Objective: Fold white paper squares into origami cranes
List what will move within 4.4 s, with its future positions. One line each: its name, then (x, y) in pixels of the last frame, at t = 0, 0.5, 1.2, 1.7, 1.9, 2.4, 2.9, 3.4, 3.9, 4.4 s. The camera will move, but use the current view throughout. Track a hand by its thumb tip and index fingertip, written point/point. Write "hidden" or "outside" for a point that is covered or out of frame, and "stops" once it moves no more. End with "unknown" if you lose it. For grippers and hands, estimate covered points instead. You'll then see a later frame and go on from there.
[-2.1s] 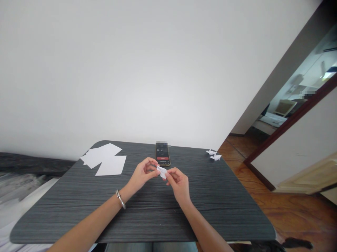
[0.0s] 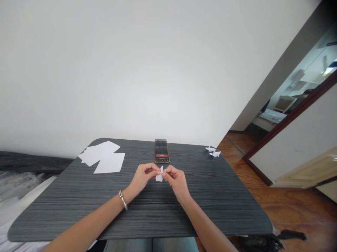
left hand: (162, 172)/(160, 175) (164, 175)/(162, 175) (165, 177)/(162, 181) (164, 176)/(161, 180) (164, 175)/(161, 180) (163, 177)/(159, 182) (163, 179)/(159, 183) stops

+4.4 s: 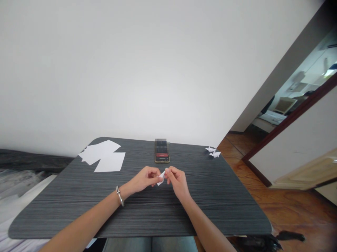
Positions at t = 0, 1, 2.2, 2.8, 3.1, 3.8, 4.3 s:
partly folded white paper crane: (162, 178) (160, 178) (161, 171) (161, 170) (161, 171) (159, 168) (160, 168)
left hand: (164, 179)/(159, 183) (163, 179)/(158, 183) (161, 174)/(161, 175) (162, 174)/(158, 175) (162, 173)/(159, 175) (154, 168)/(157, 171) (158, 167)/(159, 164)
right hand: (165, 169)/(165, 179) (164, 170)/(163, 177) (167, 168)/(165, 171) (162, 173)/(161, 173) (162, 172)/(161, 174) (163, 170)/(160, 177) (165, 170)/(163, 176)

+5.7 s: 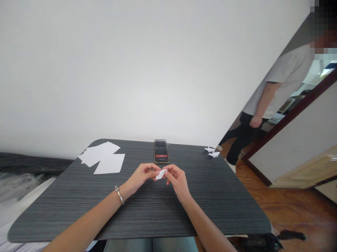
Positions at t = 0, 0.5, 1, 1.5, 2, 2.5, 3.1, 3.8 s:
partly folded white paper crane: (161, 174) (161, 175) (160, 175) (160, 175) (160, 171) (162, 171) (160, 167) (162, 166)

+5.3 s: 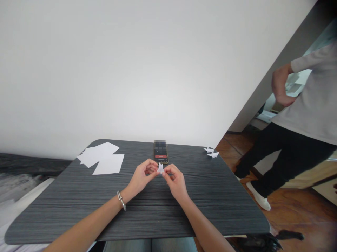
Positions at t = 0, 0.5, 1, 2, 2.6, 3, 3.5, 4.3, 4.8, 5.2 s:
partly folded white paper crane: (161, 169) (160, 172) (160, 175) (160, 178) (161, 178) (160, 177) (160, 176) (159, 170) stops
left hand: (160, 172)/(158, 169) (159, 172)/(159, 176) (157, 175)/(159, 172) (156, 176)/(159, 177) (157, 177)/(158, 177) (156, 175)/(159, 175) (157, 175)/(157, 177) (158, 173)/(156, 175) (158, 170)/(157, 173) (156, 170)/(158, 169)
right hand: (163, 173)/(162, 174) (165, 174)/(162, 174) (164, 174)/(162, 177) (165, 175)/(162, 174) (166, 176)/(163, 179) (165, 175)/(163, 176) (165, 176)/(162, 179) (162, 175)/(162, 179) (161, 174)/(163, 182) (160, 174)/(161, 179)

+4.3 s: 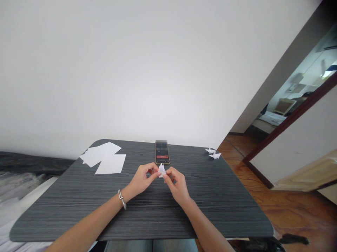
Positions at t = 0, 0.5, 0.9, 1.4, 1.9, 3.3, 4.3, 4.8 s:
partly folded white paper crane: (162, 171) (160, 172) (162, 173) (160, 176) (158, 177) (162, 173) stops

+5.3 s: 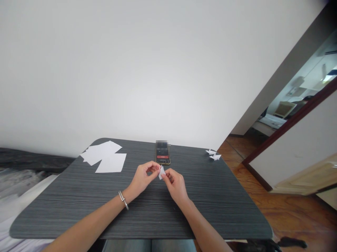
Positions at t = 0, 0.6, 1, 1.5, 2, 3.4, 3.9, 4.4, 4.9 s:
left hand: (160, 171)/(161, 170) (160, 171)/(159, 170) (161, 169)/(160, 172) (159, 168)/(159, 173) (160, 169)/(160, 173) (158, 168)/(156, 167) (155, 164)/(153, 159) (159, 169)/(158, 161) (158, 167)/(157, 160)

